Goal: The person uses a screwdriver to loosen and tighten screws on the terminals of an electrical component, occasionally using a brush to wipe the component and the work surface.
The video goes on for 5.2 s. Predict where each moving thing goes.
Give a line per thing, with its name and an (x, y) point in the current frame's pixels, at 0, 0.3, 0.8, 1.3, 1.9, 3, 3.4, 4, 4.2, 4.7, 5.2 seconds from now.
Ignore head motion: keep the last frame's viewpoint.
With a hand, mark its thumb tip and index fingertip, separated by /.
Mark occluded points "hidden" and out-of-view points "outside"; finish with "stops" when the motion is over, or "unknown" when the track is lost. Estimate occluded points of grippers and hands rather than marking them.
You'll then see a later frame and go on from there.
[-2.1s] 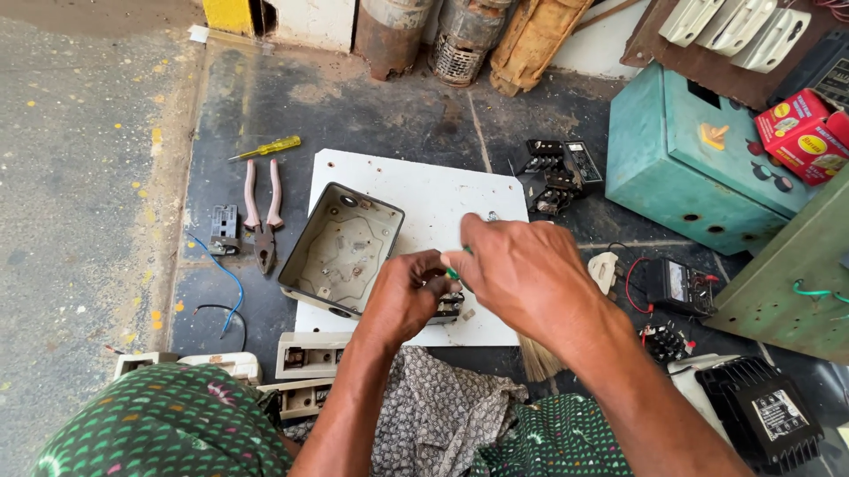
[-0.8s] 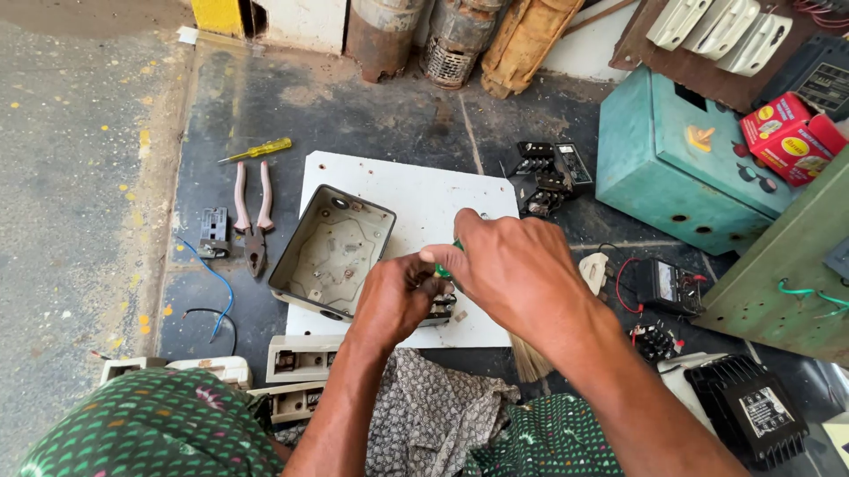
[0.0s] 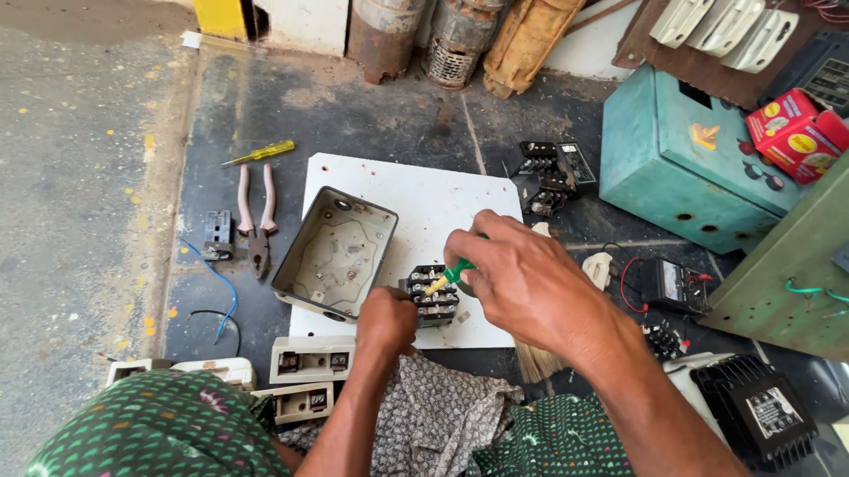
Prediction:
green-handled screwdriver: (452, 274) (456, 275) (532, 283) (528, 286) (540, 274) (523, 256) (519, 247) (502, 242) (496, 243) (493, 240) (492, 235)
left hand: (404, 309)/(412, 306) (407, 298)/(412, 305) (419, 298)/(418, 308) (416, 297)/(412, 298) (425, 249)/(415, 259) (435, 246)/(424, 246) (435, 243)/(442, 236) (463, 270)/(474, 266) (463, 271)/(469, 266) (477, 264)/(482, 264) (459, 263)/(468, 267)
right hand: (461, 270)/(456, 257) (467, 280)/(465, 265) (559, 282)/(562, 273) (558, 286)/(556, 280) (567, 267)/(579, 257) (546, 243)/(562, 241) (532, 235)/(550, 227) (509, 227)/(524, 220) (506, 230)/(527, 227) (503, 223)/(521, 225) (484, 230)/(482, 200)

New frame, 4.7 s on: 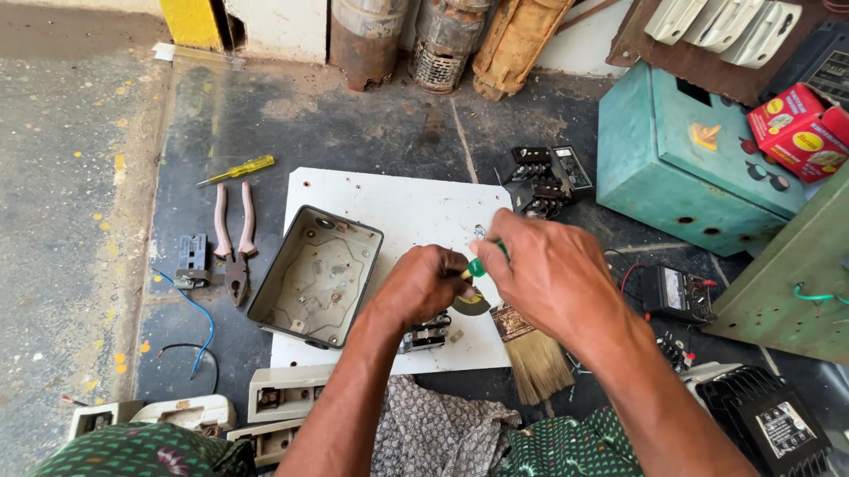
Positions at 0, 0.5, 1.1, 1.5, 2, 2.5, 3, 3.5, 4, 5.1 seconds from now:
green-handled screwdriver: (478, 266) (474, 265) (465, 263) (468, 263) (460, 265) (442, 249) (442, 245) (446, 240) (436, 245) (436, 243)
left hand: (464, 286)/(469, 285) (445, 286)/(455, 289) (442, 282)/(455, 271) (450, 276)/(460, 275) (454, 284)/(454, 277) (451, 275)/(443, 278) (440, 272)/(446, 275) (442, 272)/(436, 275) (442, 276)/(438, 286) (439, 281)/(437, 286)
right hand: (486, 249)/(507, 248) (464, 261)/(462, 226) (474, 256)/(465, 253) (467, 264)/(462, 227) (473, 256)/(491, 255) (476, 265)/(467, 264) (441, 296)/(438, 290) (452, 295)/(445, 293) stops

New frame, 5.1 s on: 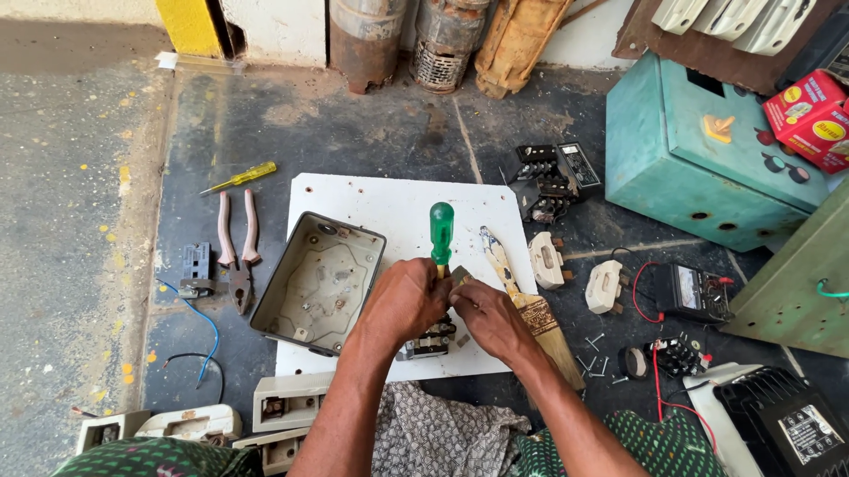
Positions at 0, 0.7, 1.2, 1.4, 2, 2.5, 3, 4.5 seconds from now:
green-handled screwdriver: (440, 246) (446, 248) (448, 251) (451, 251) (442, 257) (476, 228) (440, 227) (446, 299)
left hand: (445, 285)/(443, 290) (448, 287)/(442, 292) (444, 291)/(444, 294) (453, 290)/(442, 293) (440, 296)/(450, 303) (441, 261)/(445, 268) (432, 267)/(421, 262) (399, 306)/(403, 303)
right hand: (458, 299)/(452, 300) (446, 306)/(444, 307) (447, 304)/(446, 309) (450, 309)/(443, 305) (444, 306)/(444, 306) (437, 307)/(443, 307) (441, 294)/(441, 295) (429, 313)/(435, 309)

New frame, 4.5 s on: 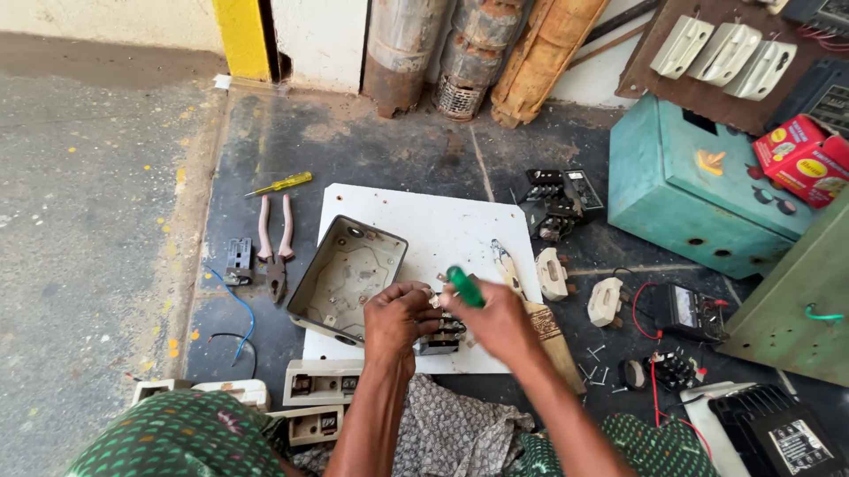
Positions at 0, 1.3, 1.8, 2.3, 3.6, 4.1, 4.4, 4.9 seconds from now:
green-handled screwdriver: (464, 288) (434, 311) (433, 312) (435, 312) (482, 269) (473, 275) (467, 282) (462, 284)
left hand: (422, 291)/(426, 289) (418, 310)/(421, 319) (422, 312)/(420, 323) stops
right hand: (449, 298)/(454, 296) (444, 328)/(430, 314) (445, 330)/(434, 315) (451, 326)/(438, 309) (481, 249)/(494, 236) (473, 258)/(483, 245) (466, 275)/(469, 263) (461, 284)/(462, 267)

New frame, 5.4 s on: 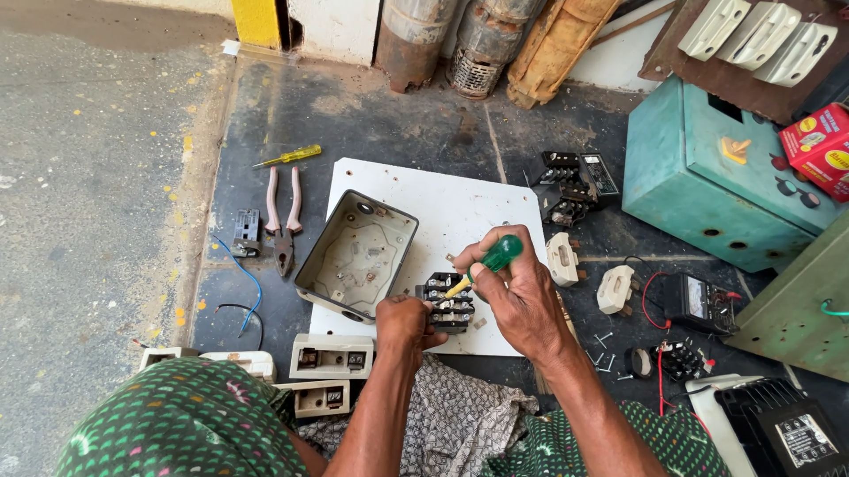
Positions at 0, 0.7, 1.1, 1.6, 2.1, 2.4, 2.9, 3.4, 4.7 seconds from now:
right hand: (477, 266)/(482, 251) (487, 269)/(486, 249) (470, 271)/(502, 233) (463, 280)/(488, 239) (463, 273)/(484, 230) (464, 278)/(485, 241) (467, 281)/(488, 238) (475, 278)/(493, 246) (471, 275)/(485, 232)

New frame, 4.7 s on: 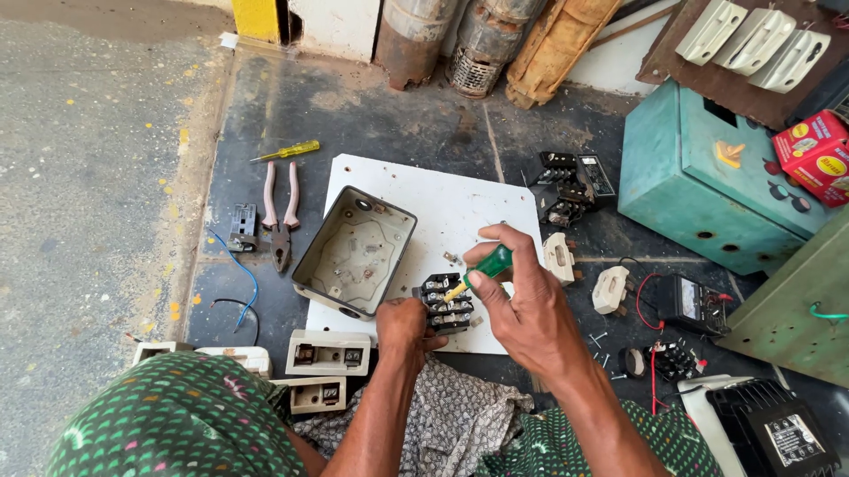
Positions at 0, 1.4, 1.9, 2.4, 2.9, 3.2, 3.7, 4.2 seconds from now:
green-handled screwdriver: (478, 274) (481, 270) (479, 263) (481, 259) (479, 265) (480, 270) (539, 259) (553, 264)
black contactor with metal terminals: (444, 303) (458, 315) (458, 313) (458, 312) (456, 310) (458, 311) (448, 301) (449, 290)
left hand: (416, 306)/(423, 308) (457, 293)/(465, 294) (468, 288)/(478, 275) (461, 285)/(468, 287) (446, 296)/(473, 272) (460, 291)/(472, 277) (456, 343)/(417, 273) (453, 327)/(427, 258)
right hand: (473, 274)/(488, 232) (462, 273)/(465, 231) (462, 265)/(471, 221) (464, 264)/(473, 227) (467, 266)/(466, 218) (471, 268)/(467, 223) (555, 242)/(571, 213) (570, 250)/(593, 224)

